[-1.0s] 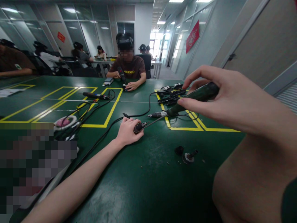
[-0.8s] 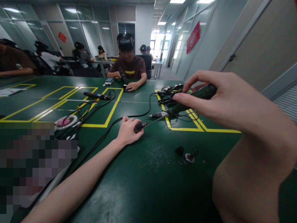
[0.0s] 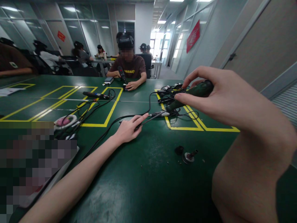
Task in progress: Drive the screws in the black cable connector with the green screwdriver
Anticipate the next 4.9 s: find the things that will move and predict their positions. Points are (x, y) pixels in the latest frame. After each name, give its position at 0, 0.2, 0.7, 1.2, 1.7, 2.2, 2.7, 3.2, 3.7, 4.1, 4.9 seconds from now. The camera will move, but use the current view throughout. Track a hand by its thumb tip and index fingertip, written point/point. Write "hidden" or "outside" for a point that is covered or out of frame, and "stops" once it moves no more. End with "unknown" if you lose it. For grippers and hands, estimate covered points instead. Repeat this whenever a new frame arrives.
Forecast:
black cable connector: (138, 127) (138, 127) (136, 126) (138, 128) (142, 129) stops
left hand: (140, 126)/(147, 114) (140, 126)/(147, 114) (139, 128)/(134, 132) (141, 130)/(134, 133) (144, 133)/(139, 136) (147, 133)/(143, 136) stops
right hand: (176, 97)/(183, 91) (173, 98)/(182, 93) (178, 101)/(183, 95) (180, 102)/(183, 96) (181, 92)/(190, 89) (173, 77)/(190, 87) (177, 83)/(193, 88) (173, 76)/(192, 91) (183, 84)/(193, 87) (179, 77)/(193, 90) (183, 82)/(193, 88)

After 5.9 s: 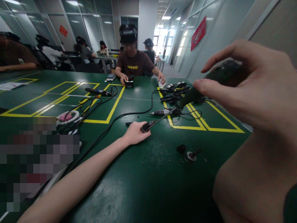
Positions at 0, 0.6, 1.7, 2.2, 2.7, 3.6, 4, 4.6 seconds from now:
right hand: (196, 85)/(204, 78) (197, 87)/(200, 79) (182, 77)/(200, 81) (191, 80)/(201, 80) (185, 78)/(202, 80) (201, 90)/(206, 78) (189, 80)/(202, 82) (198, 93)/(204, 82)

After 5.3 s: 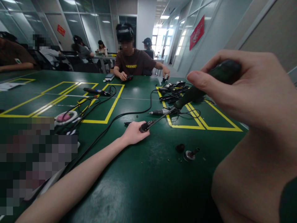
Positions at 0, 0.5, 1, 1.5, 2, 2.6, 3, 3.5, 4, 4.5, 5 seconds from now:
right hand: (186, 75)/(200, 86) (187, 72)/(203, 85) (182, 74)/(198, 83) (184, 78)/(203, 84) (185, 75)/(204, 83) (189, 85)/(201, 81) (188, 83)/(199, 82) (187, 77)/(200, 84) (199, 90)/(202, 77) (201, 72)/(197, 76) (193, 69)/(198, 75)

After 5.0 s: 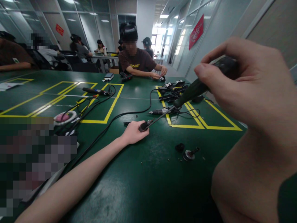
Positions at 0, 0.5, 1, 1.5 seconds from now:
right hand: (193, 68)/(198, 75) (189, 69)/(199, 76) (190, 73)/(195, 76) (195, 77)/(196, 76)

